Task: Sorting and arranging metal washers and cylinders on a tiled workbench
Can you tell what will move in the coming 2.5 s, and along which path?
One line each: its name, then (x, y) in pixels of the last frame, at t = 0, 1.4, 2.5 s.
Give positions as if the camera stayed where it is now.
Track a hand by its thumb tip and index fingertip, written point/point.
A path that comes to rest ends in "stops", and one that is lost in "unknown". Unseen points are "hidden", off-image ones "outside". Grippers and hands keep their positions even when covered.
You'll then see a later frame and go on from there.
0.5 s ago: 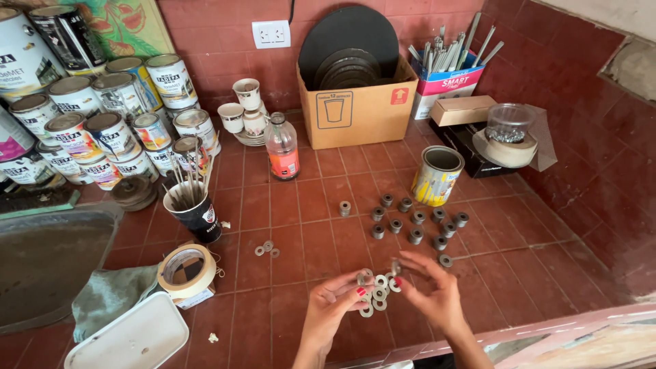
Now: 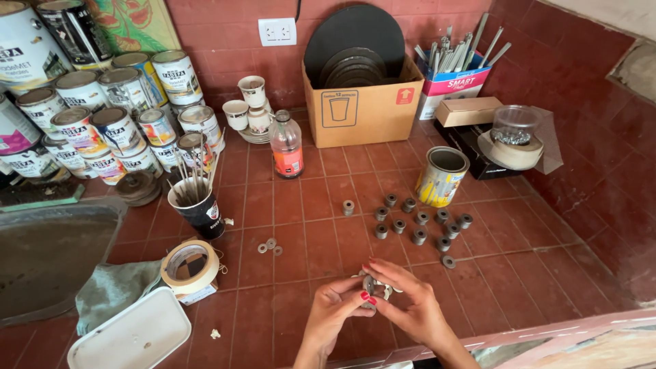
small stack of metal washers: (368, 284) (357, 277) (360, 278)
flat metal washer: hidden (400, 286) (379, 279)
left hand: (368, 292)/(372, 276) (364, 288)/(359, 265) (367, 294)/(360, 271)
right hand: (370, 300)/(369, 266) (401, 292)/(398, 279) (362, 295)/(359, 267)

